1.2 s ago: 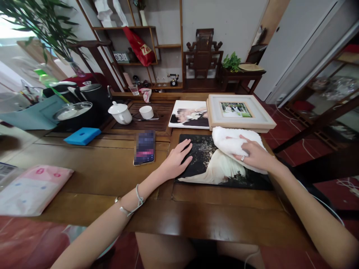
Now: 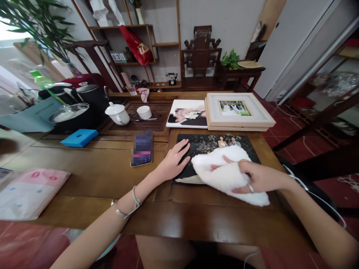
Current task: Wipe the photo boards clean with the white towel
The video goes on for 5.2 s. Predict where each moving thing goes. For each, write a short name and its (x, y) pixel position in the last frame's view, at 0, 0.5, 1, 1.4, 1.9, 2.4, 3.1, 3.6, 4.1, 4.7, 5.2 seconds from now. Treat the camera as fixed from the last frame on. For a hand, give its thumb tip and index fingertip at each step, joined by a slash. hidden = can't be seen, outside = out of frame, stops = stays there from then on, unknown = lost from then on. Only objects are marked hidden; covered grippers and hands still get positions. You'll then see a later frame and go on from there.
white towel: (228, 172) (253, 169) (233, 170) (217, 172) (221, 163) (195, 139) (218, 159) (238, 144) (234, 147) (227, 152) (221, 175)
right hand: (232, 191)/(243, 180) (254, 187)/(266, 179) unknown

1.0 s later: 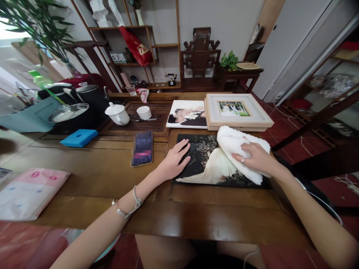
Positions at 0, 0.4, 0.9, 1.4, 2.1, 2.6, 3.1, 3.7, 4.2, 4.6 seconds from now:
white towel: (232, 170) (216, 171) (220, 163) (195, 139) (217, 159) (236, 144) (233, 147) (226, 152) (221, 174) (248, 149)

